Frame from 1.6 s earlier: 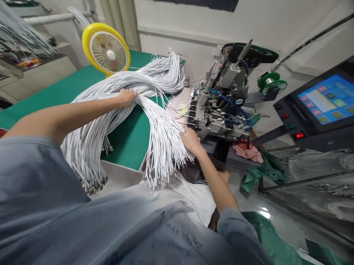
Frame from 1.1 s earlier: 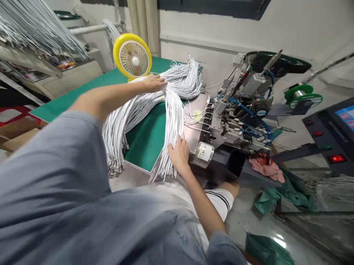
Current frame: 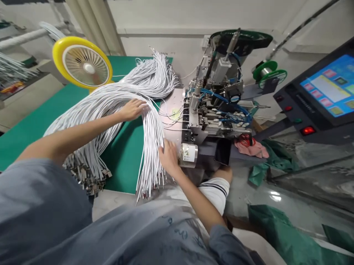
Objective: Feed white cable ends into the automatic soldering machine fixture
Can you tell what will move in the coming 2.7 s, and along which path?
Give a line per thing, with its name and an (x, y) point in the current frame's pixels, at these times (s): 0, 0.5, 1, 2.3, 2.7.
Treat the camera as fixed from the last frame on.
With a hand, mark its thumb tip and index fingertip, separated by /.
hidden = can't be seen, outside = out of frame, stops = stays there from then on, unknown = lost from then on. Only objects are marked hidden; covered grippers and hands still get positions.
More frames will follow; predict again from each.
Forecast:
white cable: hidden hidden (159, 152) (163, 151) (181, 148)
left hand: (145, 110)/(149, 104) (157, 143)/(158, 144) (156, 142)/(160, 143) (157, 142)/(162, 143) (186, 152)/(190, 152)
right hand: (161, 146)/(161, 139) (152, 157)/(154, 147) (159, 158)/(156, 161) (167, 160)/(163, 160) (193, 153)/(192, 154)

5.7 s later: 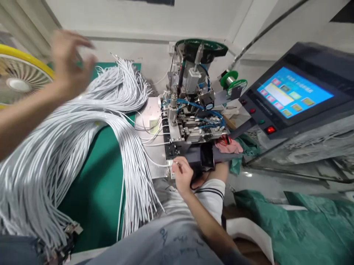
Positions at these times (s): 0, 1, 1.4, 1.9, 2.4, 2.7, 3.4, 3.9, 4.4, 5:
white cable: (156, 163) (169, 158) (168, 160) (167, 158) (164, 155) stops
left hand: (126, 83)/(124, 76) (180, 156)/(181, 160) (179, 158)/(181, 160) (177, 156)/(177, 158) (174, 154)/(171, 157) (172, 155)/(179, 152) (169, 154)/(177, 152) stops
right hand: (175, 162)/(173, 163) (184, 154)/(181, 156) (182, 153)/(180, 157) (182, 152)/(181, 159) (182, 152)/(180, 152) stops

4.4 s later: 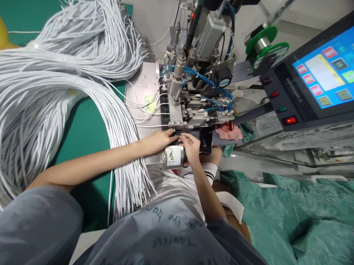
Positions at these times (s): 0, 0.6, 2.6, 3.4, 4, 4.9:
white cable: (159, 141) (159, 140) (161, 129) stops
white cable: hidden hidden (141, 165) (175, 149) (170, 149) (168, 149)
right hand: (182, 136)/(180, 135) (180, 136)/(179, 137) (145, 173)/(148, 182) (184, 152)/(184, 152) (186, 146)/(183, 146) (184, 143)/(187, 155)

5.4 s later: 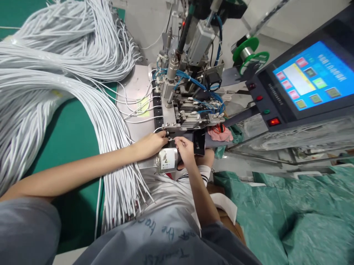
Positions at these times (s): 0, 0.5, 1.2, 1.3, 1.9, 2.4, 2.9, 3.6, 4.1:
white cable: (156, 145) (155, 144) (155, 145) (155, 145) (154, 145) (146, 139) (155, 130) stops
white cable: hidden hidden hidden hidden hidden hidden (155, 159) (146, 157) (145, 161)
white cable: hidden hidden hidden hidden hidden hidden (125, 98) (131, 100) (116, 82)
left hand: (164, 142)/(163, 146) (161, 142)/(169, 140) (161, 142)/(167, 140) (157, 142)/(158, 143) (155, 142)/(154, 146) (151, 131)/(154, 131) (178, 162)/(182, 155) (134, 109)/(133, 107) (117, 83)/(120, 83)
right hand: (176, 139)/(173, 140) (173, 137)/(173, 140) (172, 137)/(174, 142) (172, 136)/(174, 143) (171, 143)/(167, 139) (149, 175)/(147, 178) (173, 160)/(173, 161) (169, 155)/(167, 155) (165, 160)/(163, 161)

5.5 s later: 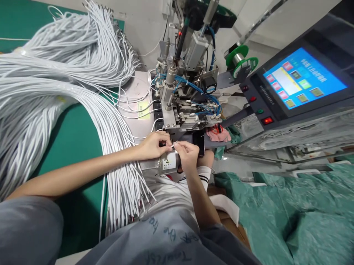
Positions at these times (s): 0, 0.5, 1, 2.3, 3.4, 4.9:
white cable: (159, 149) (160, 148) (162, 147) (158, 145) (158, 145) (148, 141)
left hand: (173, 146)/(169, 149) (173, 145)/(169, 148) (172, 144)/(175, 146) (164, 143)/(169, 142) (163, 143)/(168, 142) (166, 140)/(165, 142)
right hand: (175, 143)/(173, 145) (176, 141)/(173, 143) (178, 140)/(175, 144) (174, 137)/(174, 138) (174, 139)/(175, 140) (149, 174)/(146, 179)

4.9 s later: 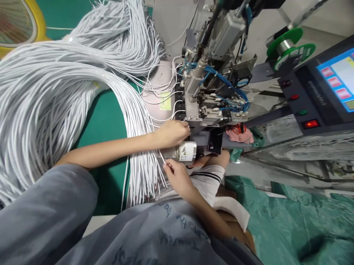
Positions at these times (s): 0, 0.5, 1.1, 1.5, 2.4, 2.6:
white cable: (169, 132) (178, 124) stops
white cable: (161, 156) (182, 141) (180, 142) (181, 144) (176, 136) (175, 136)
left hand: (188, 133)/(185, 135) (198, 140)/(199, 143) (194, 142)/(193, 145) (194, 142)/(190, 146) (185, 136)/(183, 138) (184, 136)/(184, 138)
right hand: (167, 164)/(164, 168) (200, 139)/(200, 138) (198, 140)/(194, 144) (199, 139)/(196, 145) (197, 135)/(194, 136) (195, 134)/(193, 136)

